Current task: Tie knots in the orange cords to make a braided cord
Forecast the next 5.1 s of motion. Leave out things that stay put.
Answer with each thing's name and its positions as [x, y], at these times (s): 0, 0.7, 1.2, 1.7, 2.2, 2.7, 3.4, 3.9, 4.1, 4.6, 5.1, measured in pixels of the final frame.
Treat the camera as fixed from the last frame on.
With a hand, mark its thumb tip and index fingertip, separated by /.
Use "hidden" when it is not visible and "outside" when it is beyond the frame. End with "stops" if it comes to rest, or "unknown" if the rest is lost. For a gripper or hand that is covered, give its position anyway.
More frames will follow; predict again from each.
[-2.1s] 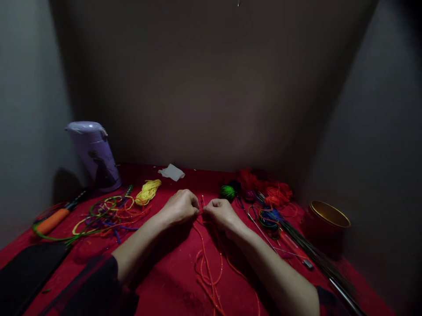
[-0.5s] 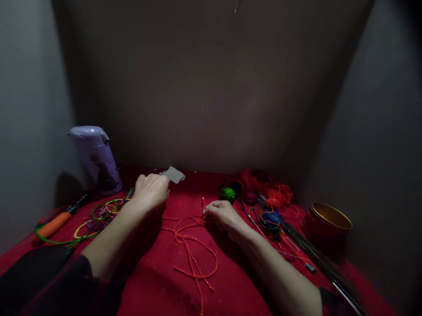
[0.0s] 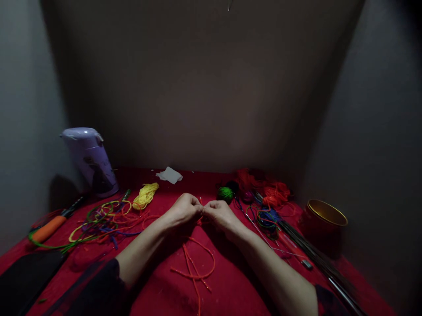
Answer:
bunch of orange cords: [193, 257] [189, 260] [190, 256] [194, 251] [196, 250] [201, 260] [203, 250] [200, 248] [200, 247] [199, 245] [196, 254]
left hand: [200, 209]/[200, 214] [202, 206]/[201, 212] [205, 207]/[201, 212] [206, 208]/[201, 214] [200, 212]/[200, 214] [204, 239]/[210, 244] [202, 212]/[203, 216] [197, 213]/[201, 214] [197, 209]/[201, 210] [201, 208]/[200, 211] [202, 208]/[200, 210]
right hand: [201, 209]/[207, 216] [192, 233]/[197, 238] [206, 219]/[200, 225] [199, 206]/[200, 218] [204, 211]/[208, 217] [206, 215]/[209, 218] [203, 212]/[205, 217] [202, 212]/[205, 216] [202, 211]/[206, 215] [206, 210]/[207, 215] [196, 224]/[199, 232]

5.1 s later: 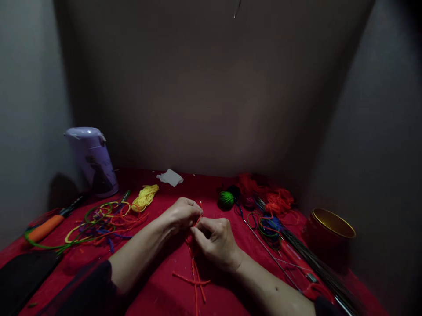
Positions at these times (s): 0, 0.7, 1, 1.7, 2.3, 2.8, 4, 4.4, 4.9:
bunch of orange cords: [194, 262] [193, 254] [197, 257] [198, 258] [197, 255] [198, 256] [197, 249] stops
right hand: [196, 229]/[199, 238] [206, 220]/[201, 234] [211, 209]/[207, 221] [208, 212]/[205, 223] [206, 217]/[206, 224] [206, 214]/[206, 221] [205, 217]/[205, 219] [203, 212]/[204, 220] [206, 219]/[206, 223]

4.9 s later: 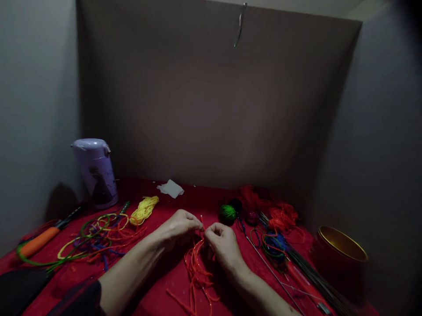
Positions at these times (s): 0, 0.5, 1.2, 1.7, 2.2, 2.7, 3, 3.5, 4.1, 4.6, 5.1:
bunch of orange cords: [197, 270] [196, 270] [196, 269] [189, 269] [189, 279] [193, 280] [222, 261] [210, 255] [209, 265] [209, 268] [213, 269]
left hand: [204, 225]/[203, 229] [200, 228]/[201, 229] [202, 228]/[201, 230] [204, 226]/[201, 226] [205, 224]/[202, 224] [206, 225]/[203, 227] [206, 224]/[202, 226] [206, 225]/[203, 226] [199, 233]/[200, 235] [192, 232]/[198, 234] [204, 234]/[205, 235]
right hand: [207, 235]/[207, 239] [207, 235]/[207, 240] [205, 234]/[205, 243] outside [203, 224]/[202, 234] [222, 224]/[221, 230] [260, 192]/[264, 212] [211, 216]/[206, 226] [206, 231]/[207, 240] [205, 233]/[209, 239] [208, 231]/[211, 237]

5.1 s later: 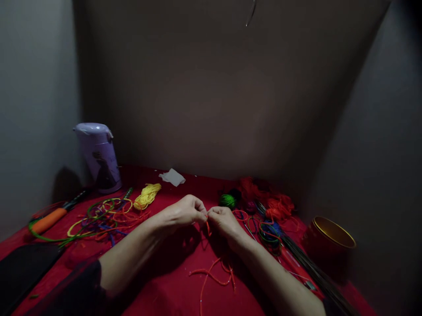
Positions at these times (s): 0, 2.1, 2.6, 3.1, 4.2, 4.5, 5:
bunch of orange cords: [212, 250] [213, 252] [215, 252] [217, 257] [204, 242] [204, 242] [208, 261]
left hand: [205, 219]/[206, 220] [222, 220]/[225, 224] [203, 217]/[206, 219] stops
right hand: [209, 217]/[211, 222] [207, 217]/[211, 221] [207, 218]/[208, 223] [205, 219]/[213, 223] [190, 311]/[216, 312] [181, 294]/outside [200, 213]/[202, 226]

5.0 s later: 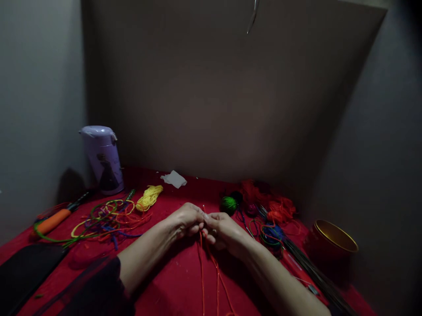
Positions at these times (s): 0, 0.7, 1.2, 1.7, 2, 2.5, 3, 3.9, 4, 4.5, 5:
bunch of orange cords: [210, 263] [211, 261] [211, 243] [213, 269] [212, 262] [208, 263] [203, 257] [209, 265] [208, 265] [208, 251] [208, 261]
left hand: [206, 220]/[205, 221] [198, 220]/[200, 223] outside [228, 228]/[232, 230] [203, 218]/[205, 224] [204, 220]/[202, 222] [207, 220]/[205, 222] [200, 221]/[201, 225] [199, 221]/[200, 224] outside [204, 209]/[207, 209]
right hand: [202, 214]/[204, 227] [205, 219]/[213, 225] [206, 222]/[211, 227] unknown

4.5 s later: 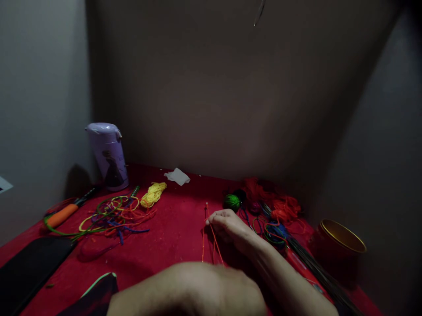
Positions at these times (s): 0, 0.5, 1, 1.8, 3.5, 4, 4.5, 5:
bunch of orange cords: [212, 248] [211, 257] [214, 259] [223, 271] [217, 266] [215, 265] [224, 269] [218, 262]
left hand: outside [207, 206]/[210, 206] [210, 218]/[208, 223] [209, 217]/[207, 218] [223, 220]/[225, 229] [209, 219]/[208, 225] [206, 221]/[206, 224] [213, 217]/[210, 219]
right hand: [210, 221]/[210, 226] [209, 221]/[216, 227] [207, 221]/[215, 226] [205, 244]/[207, 250] [210, 219]/[216, 225] [209, 219]/[217, 225] [211, 234]/[217, 239] [220, 203]/[220, 213]

